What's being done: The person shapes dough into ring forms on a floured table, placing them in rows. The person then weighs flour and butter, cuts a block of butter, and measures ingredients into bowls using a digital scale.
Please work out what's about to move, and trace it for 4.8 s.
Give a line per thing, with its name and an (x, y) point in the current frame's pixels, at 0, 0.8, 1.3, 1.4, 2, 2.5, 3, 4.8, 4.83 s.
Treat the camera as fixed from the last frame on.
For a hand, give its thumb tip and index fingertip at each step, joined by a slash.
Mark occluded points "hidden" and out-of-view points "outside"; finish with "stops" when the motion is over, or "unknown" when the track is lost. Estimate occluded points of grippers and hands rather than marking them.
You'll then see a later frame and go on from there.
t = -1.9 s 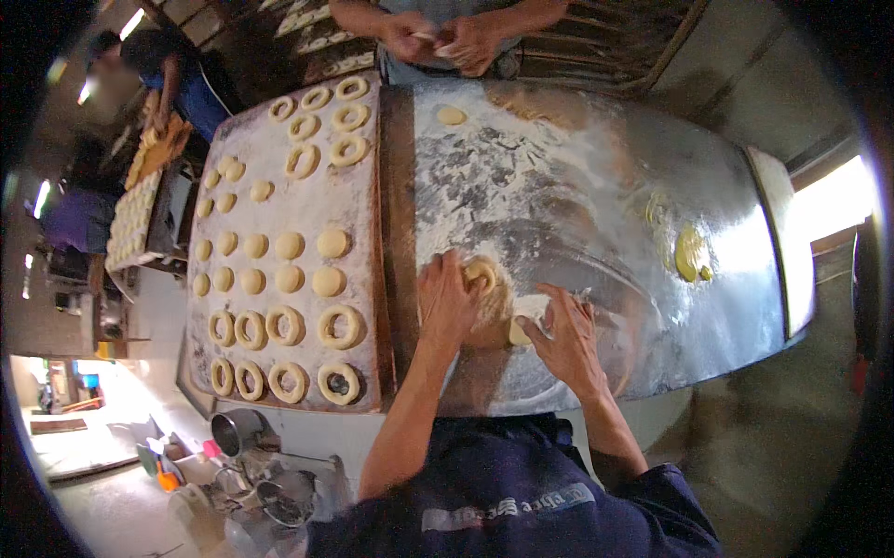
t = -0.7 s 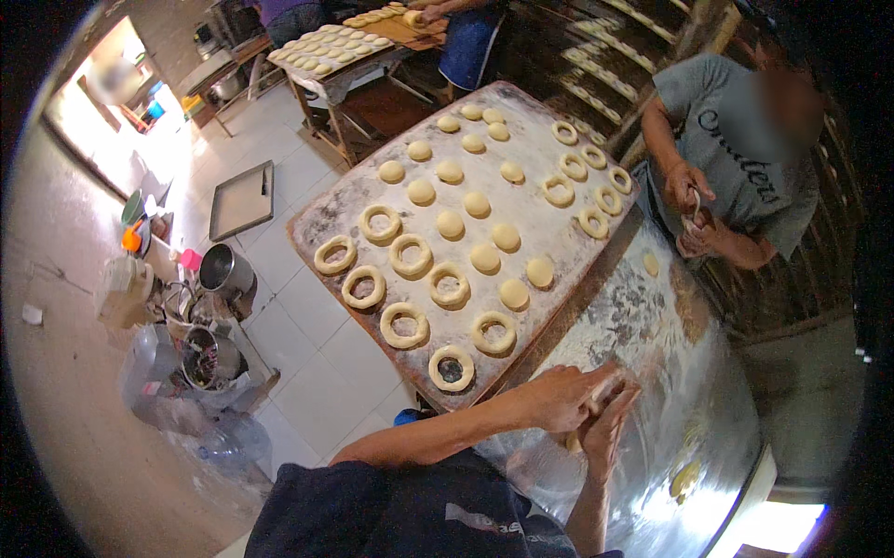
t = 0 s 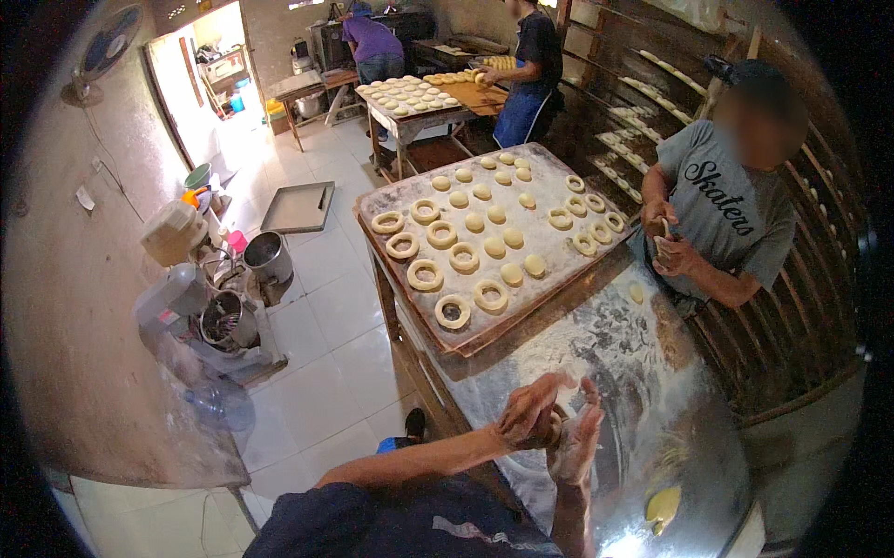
pale dough piece: (562, 416) (507, 345) (419, 251) (408, 239) (376, 202) stops
pale dough piece: (548, 418) (548, 418) (548, 418) (548, 418) (548, 418) (548, 418) (552, 424) (550, 439) (544, 437)
left hand: (560, 381)/(558, 340) (487, 294)/(491, 287) (414, 236)/(411, 209) (403, 220)/(395, 198) (363, 182)/(357, 174) (436, 224)/(432, 206) (546, 423)/(544, 405) (550, 412)/(555, 374) (546, 405)/(546, 366)
right hand: (600, 408)/(582, 385) (555, 321)/(523, 314) (425, 223)/(421, 225) (415, 210)/(413, 214) (437, 165)/(440, 166) (605, 403)/(615, 404) (577, 478)/(582, 479) (593, 423)/(566, 410) (595, 422)/(568, 406)

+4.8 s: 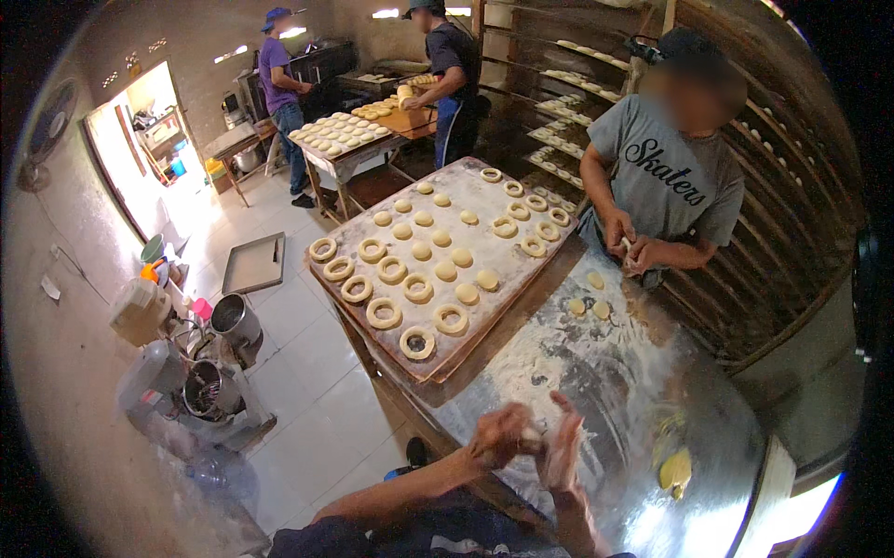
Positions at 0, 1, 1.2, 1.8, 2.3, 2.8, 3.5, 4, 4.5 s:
pale dough piece: (532, 438) (352, 231) (342, 218) (351, 230) stops
pale dough piece: (383, 219) (383, 219) (383, 219) (383, 219) (391, 222) (548, 351) (537, 377) (538, 385) (557, 389)
pale dough piece: (404, 205) (404, 205) (404, 205) (404, 205) (400, 202) (530, 406) (536, 409) hidden hidden
left hand: (527, 407)/(517, 371) (352, 231)/(353, 218) (341, 213)/(340, 197) (355, 227)/(355, 220) (392, 224)/(384, 214) (546, 350)/(546, 332) (543, 377)/(537, 362) (529, 383)/(545, 352) (540, 399)/(559, 353)
right hand: (579, 411)/(550, 402) (365, 220)/(365, 230) (357, 205)/(354, 215) (415, 192)/(421, 194) (396, 201)/(408, 194) (526, 409)/(548, 396) (558, 420)/(565, 417) (534, 378)/(544, 377) (544, 403)/(574, 383)

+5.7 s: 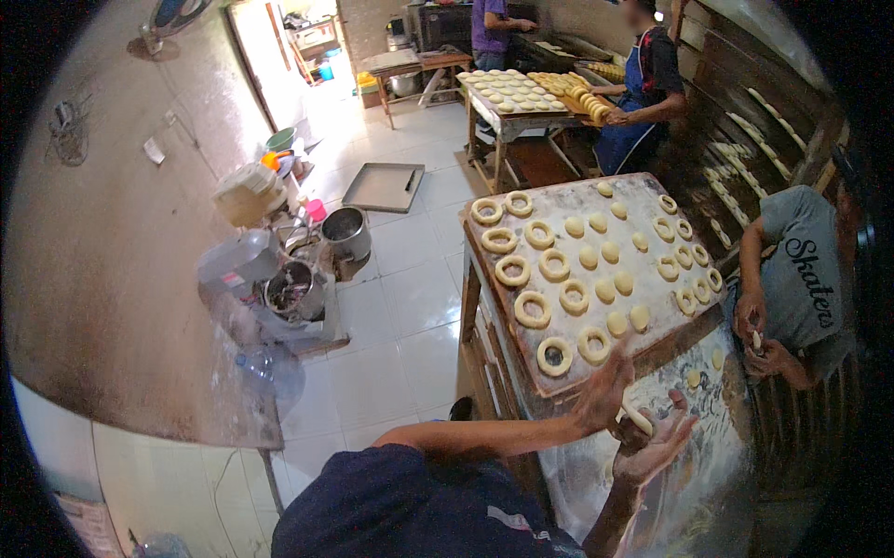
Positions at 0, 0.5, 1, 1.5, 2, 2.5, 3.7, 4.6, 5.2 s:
pale dough piece: (637, 417) (587, 289) (551, 196) stops
pale dough piece: hidden hidden hidden hidden hidden (610, 469) (644, 451) (632, 440) (591, 266)
left hand: (635, 380)/(640, 345) (592, 253)/(602, 230) (552, 185)/(557, 170) (554, 202)/(553, 191) (561, 198)/(565, 178) (615, 457)/(623, 442) (642, 442)/(679, 411) (639, 391)/(646, 365) (590, 221)/(595, 209)
right hand: (681, 419)/(659, 395) (624, 283)/(602, 282) (565, 179)/(562, 183) (641, 222)/(639, 228) (690, 389)/(677, 392) (637, 535)/(626, 524) (668, 451)/(654, 441) (679, 445)/(658, 422) (621, 242)/(613, 241)

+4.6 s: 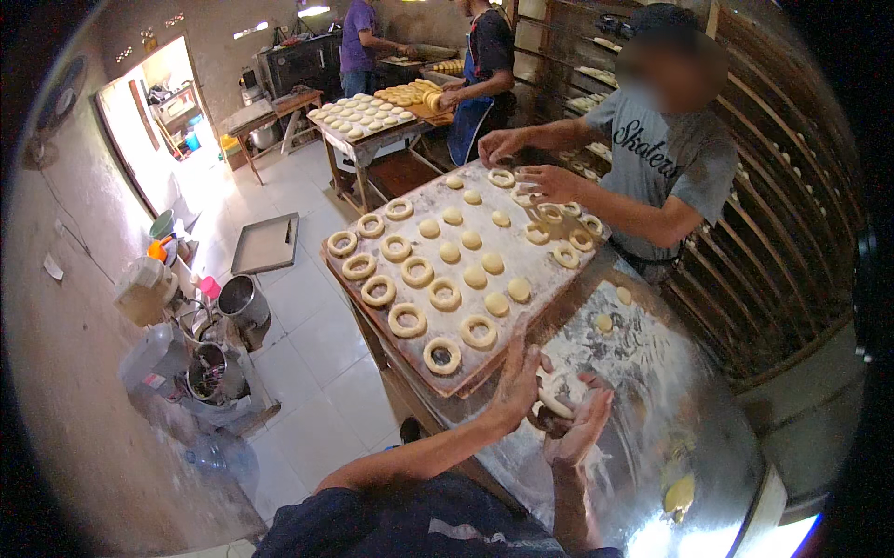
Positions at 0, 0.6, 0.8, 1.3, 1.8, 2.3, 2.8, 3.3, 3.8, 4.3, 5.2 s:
pale dough piece: (555, 405) (452, 261) (444, 238) (429, 195) stops
pale dough piece: (429, 227) (429, 227) (429, 227) (429, 227) (436, 228) (577, 361) (593, 400) (580, 391) (584, 407) (586, 427) (475, 297)
pale dough piece: (453, 216) (453, 216) (453, 216) (453, 216) (447, 219) (555, 425) (551, 431) (551, 431) hidden hidden hidden
left hand: (537, 359)/(536, 332) (435, 219)/(440, 206) (428, 191)/(432, 168) (430, 184)/(430, 171) (430, 237)/(427, 220) (565, 367)/(574, 346) (578, 406)/(576, 388) (573, 388)/(590, 346) (578, 394)/(579, 366) (564, 400)/(561, 371) (463, 270)/(458, 245)
right hand: (604, 392)/(575, 378) (470, 228)/(466, 229) (431, 185)/(437, 181) (474, 187)/(483, 184) (448, 219)/(461, 219) (547, 425)/(568, 419) (596, 409)/(594, 398) (566, 398)/(582, 394) (567, 420)/(588, 404) (612, 427)/(601, 411) (507, 281)/(488, 280)

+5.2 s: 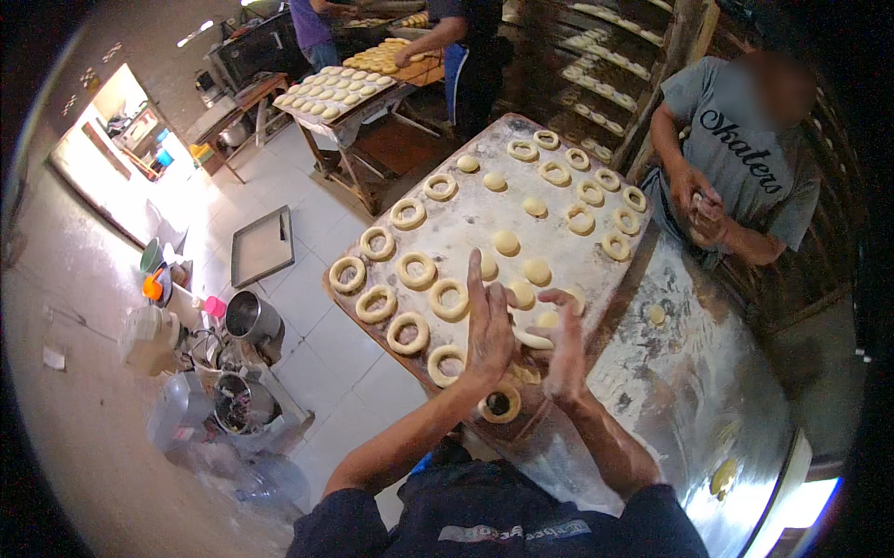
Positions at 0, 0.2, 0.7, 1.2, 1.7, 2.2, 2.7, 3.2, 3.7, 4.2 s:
pale dough piece: (532, 338) (495, 314) (444, 229) (446, 240) stops
pale dough piece: hidden hidden hidden hidden (618, 443) (643, 467) (658, 431) (636, 454) (638, 480) (591, 419)
left hand: (512, 303)/(500, 269) (487, 281)/(479, 240) (435, 215)/(432, 191) (450, 241)/(446, 212) (615, 443)/(612, 424) (645, 469)/(652, 441) (634, 429)/(672, 389) (623, 409)/(615, 376) (632, 460)/(624, 428) (585, 387)/(586, 363)
right hand: (568, 312)/(538, 301) (506, 270)/(488, 263) (451, 199)/(460, 189) (636, 331)/(625, 334) (653, 482)/(658, 486) (643, 474)/(642, 467) (643, 427)/(661, 427) (630, 465)/(650, 431) (691, 461)/(653, 436) (647, 395)/(597, 373)

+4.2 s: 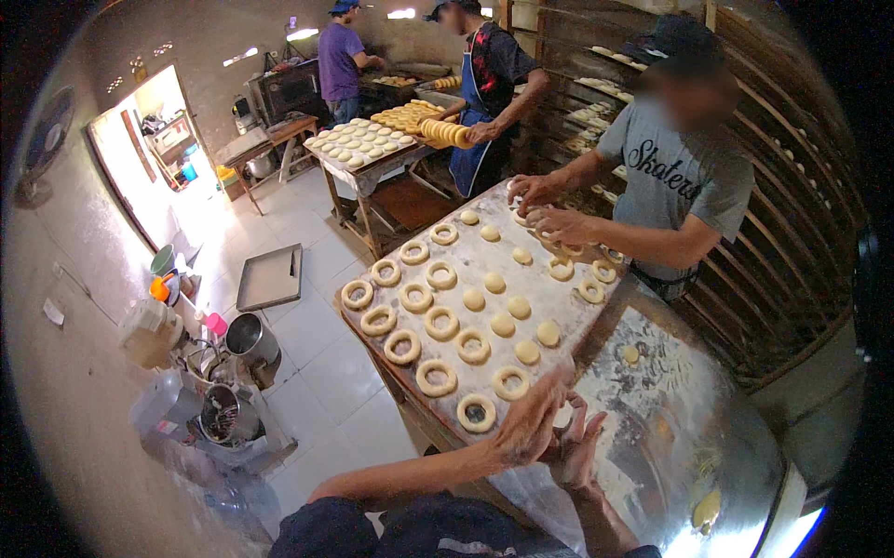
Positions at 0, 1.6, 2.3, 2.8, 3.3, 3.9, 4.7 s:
pale dough piece: (559, 425) (466, 254) stops
pale dough piece: (474, 299) (476, 302) (619, 441) (630, 469) (611, 455) (613, 488) (566, 464)
pale dough piece: (494, 282) (514, 281) (602, 484) stops
left hand: (553, 396)/(555, 377) (478, 311)/(468, 292) (617, 443)/(616, 424) (624, 468)/(644, 414) (610, 460)/(631, 418) (600, 461)/(595, 427) (568, 448)/(580, 435)
right hand: (611, 406)/(567, 392) (507, 291)/(524, 286) (630, 469)/(635, 465) (618, 470)/(632, 459) (591, 455)/(625, 430) (632, 500)/(633, 476) (585, 434)/(568, 415)

